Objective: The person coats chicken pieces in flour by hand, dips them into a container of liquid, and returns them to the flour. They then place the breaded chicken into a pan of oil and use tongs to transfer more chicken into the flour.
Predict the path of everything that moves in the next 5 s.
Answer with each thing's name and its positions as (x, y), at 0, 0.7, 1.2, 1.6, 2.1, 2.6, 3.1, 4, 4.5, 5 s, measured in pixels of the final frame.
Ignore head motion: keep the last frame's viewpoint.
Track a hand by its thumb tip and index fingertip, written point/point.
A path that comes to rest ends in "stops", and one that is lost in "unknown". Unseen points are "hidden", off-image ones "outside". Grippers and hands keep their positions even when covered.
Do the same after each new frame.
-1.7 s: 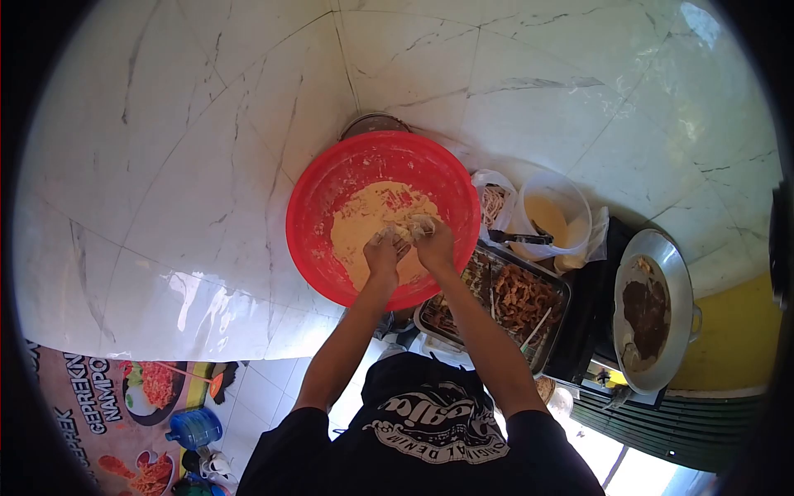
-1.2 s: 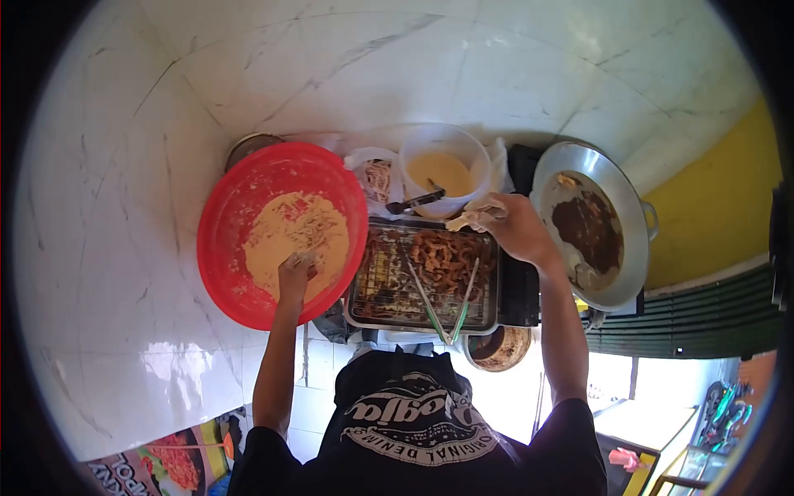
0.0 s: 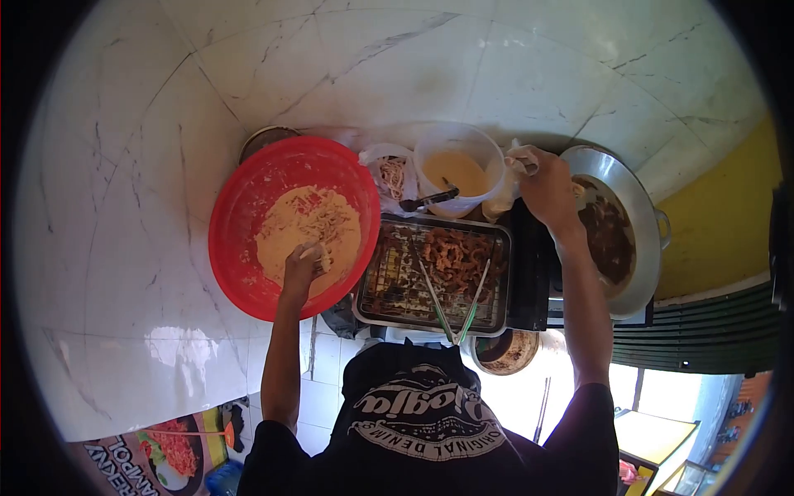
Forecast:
floured chicken piece: (310, 252) (333, 247) (555, 160) (580, 234) hidden hidden hidden hidden hidden hidden
left hand: (315, 249)/(317, 243) (324, 267)/(320, 244) (313, 266)/(312, 254) (323, 266)/(321, 256) (312, 264)/(306, 254) (304, 264)/(296, 251) (299, 256)/(296, 242) (286, 225)/(288, 225) (284, 238)/(280, 244) (289, 231)/(292, 232)
right hand: (513, 161)/(515, 153) (349, 246)/(346, 238) (568, 163)/(563, 155) (594, 229)/(594, 221) (532, 132)/(527, 123) (329, 206)/(330, 205) (332, 205)/(333, 206) (314, 197)/(315, 192) (319, 233)/(329, 224) (402, 183)/(401, 174)

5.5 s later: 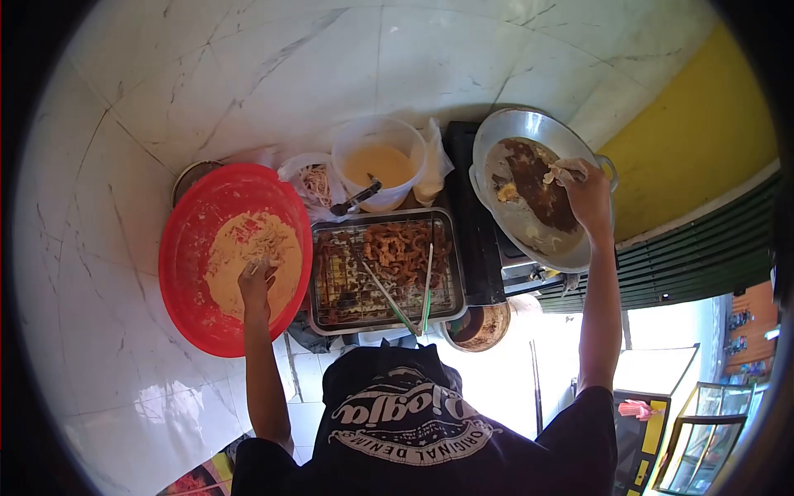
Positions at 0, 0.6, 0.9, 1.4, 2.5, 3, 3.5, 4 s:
floured chicken piece: (262, 265) (268, 273) (265, 276) (287, 272) (564, 189) hidden hidden hidden
left hand: (264, 258)/(266, 258) (271, 266)/(274, 268) (270, 272)/(273, 272) (274, 272)/(274, 263) (280, 271)/(282, 265) (293, 268)/(287, 273) (272, 292)/(269, 292) (211, 316)/(210, 311)
right hand: (560, 173)/(560, 165) (555, 169)/(556, 162) (540, 124)/(539, 115) (300, 270)/(296, 257) (570, 186)/(573, 179) (537, 174)/(534, 167) (333, 298)/(326, 287) (270, 284)/(265, 271)

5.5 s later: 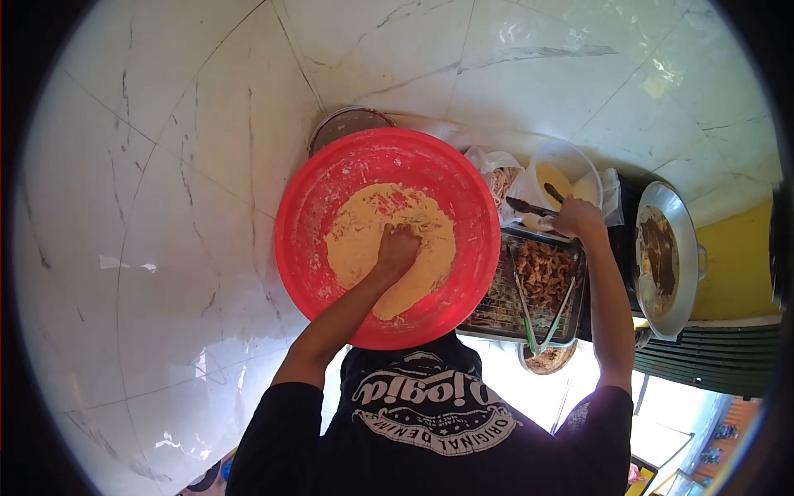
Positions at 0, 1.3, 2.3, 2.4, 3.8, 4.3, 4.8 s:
black tongs: (536, 210) (440, 246) (574, 192) (567, 196) (566, 194) (577, 196) (576, 195)
left hand: (414, 249)/(411, 243) (391, 256)/(391, 222) (397, 241)/(398, 239) (397, 241)/(399, 239) (380, 246)/(382, 239) (378, 239)/(380, 235) (367, 237)/(370, 234)
right hand: (546, 225)/(570, 207) (461, 263)/(463, 244) (596, 201)/(601, 191) (585, 201)/(589, 190) (589, 197)/(592, 187) (600, 206)/(608, 193) (598, 207)/(607, 193)

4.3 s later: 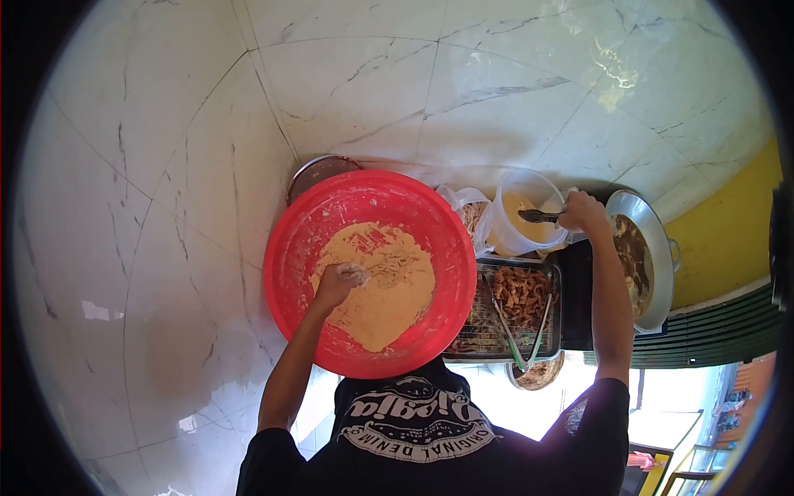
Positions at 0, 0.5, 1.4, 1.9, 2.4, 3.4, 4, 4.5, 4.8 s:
black tongs: (543, 217) (542, 216) (536, 194) (419, 313) (411, 279) (532, 207) (526, 227) (535, 221) (541, 216)
batter-dipped chicken strip: hidden hidden (500, 179) (386, 319) stops
left hand: (362, 276)/(363, 272) (352, 275)/(353, 272) (342, 269)/(346, 266) (347, 274)/(352, 272) (359, 276)/(362, 268) (386, 273)/(384, 264) (369, 269)/(370, 264) (361, 269)/(360, 268) (355, 268)/(351, 269)
right hand: (565, 223)/(572, 209) (564, 224)/(571, 210) (559, 211)/(568, 196) (450, 310)/(453, 300) (442, 294)/(440, 271) (556, 213)/(558, 201) (542, 227)/(542, 219) (560, 224)/(564, 214) (561, 226)/(567, 214)

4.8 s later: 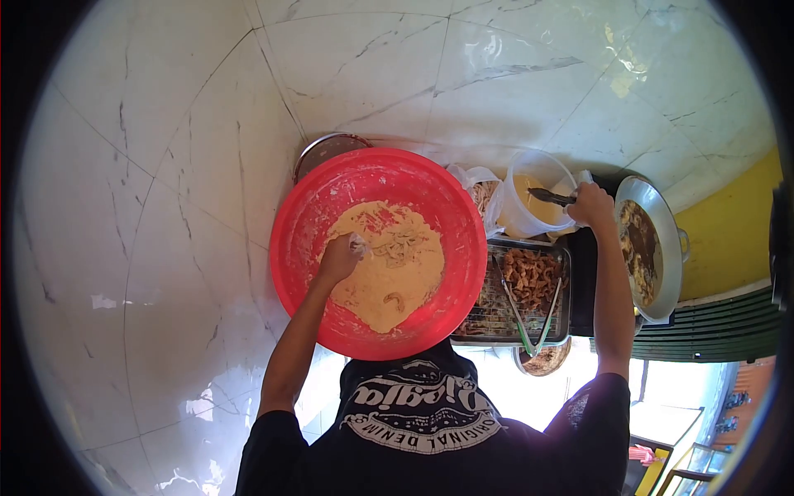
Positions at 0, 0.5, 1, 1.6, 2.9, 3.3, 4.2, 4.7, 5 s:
black tongs: (553, 197) (539, 207) (550, 198) (552, 189) (419, 244) (420, 241) (562, 174) (537, 199) (544, 190)
batter-dipped chicken strip: hidden hidden hidden (534, 168) (376, 305) stops
left hand: (364, 247)/(359, 248) (367, 250)/(364, 247) (370, 252)/(366, 238) (351, 239)/(353, 230) (354, 237)/(356, 228) (366, 244)/(367, 234) (389, 257)/(389, 246) (376, 244)/(371, 234) (365, 263)/(361, 250)
right hand: (574, 208)/(579, 196) (558, 210)/(563, 202) (568, 208)/(579, 198) (567, 212)/(575, 208) (443, 262)/(443, 239) (443, 262)/(442, 236) (576, 190)/(585, 177) (555, 204)/(558, 195) (565, 199)/(570, 187)

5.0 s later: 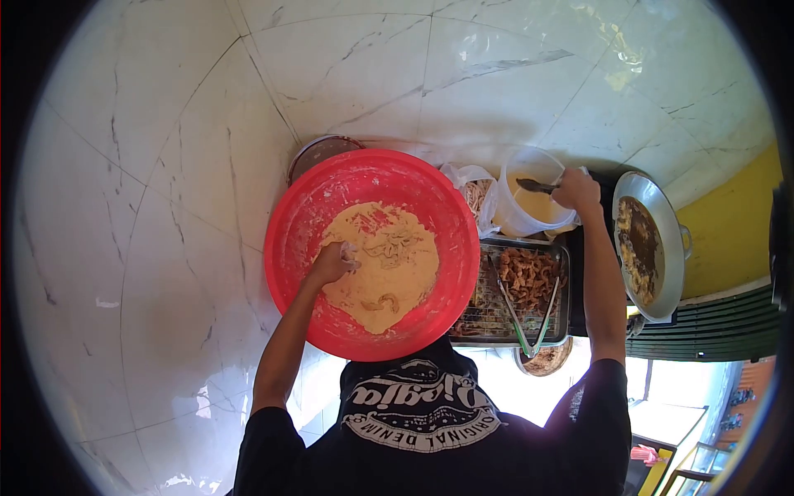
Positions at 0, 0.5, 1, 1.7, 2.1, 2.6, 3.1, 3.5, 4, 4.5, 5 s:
black tongs: (538, 187) (545, 186) (530, 206) (546, 191) (545, 198) (523, 178) (400, 289) (405, 256) (428, 243) (544, 184) (532, 204)
batter-dipped chicken strip: hidden hidden hidden hidden hidden (486, 171) (376, 292) stops
left hand: (358, 264)/(355, 251) (341, 261)/(336, 257) (346, 265)/(340, 261) (345, 256)/(340, 253) (343, 251)/(338, 247) (339, 256)/(336, 255) (345, 260)/(344, 259) (348, 256)/(350, 245) (355, 245)/(361, 234) (387, 255)/(388, 246) (368, 258)/(366, 255)
right hand: (560, 197)/(565, 184) (566, 199)/(573, 185) (546, 209)/(551, 201) (567, 201)/(576, 190) (565, 208)/(574, 197) (542, 200)/(553, 181) (427, 291)/(427, 279) (431, 268)/(428, 251) (454, 256)/(451, 239) (564, 195)/(570, 180) (552, 203)/(554, 194)

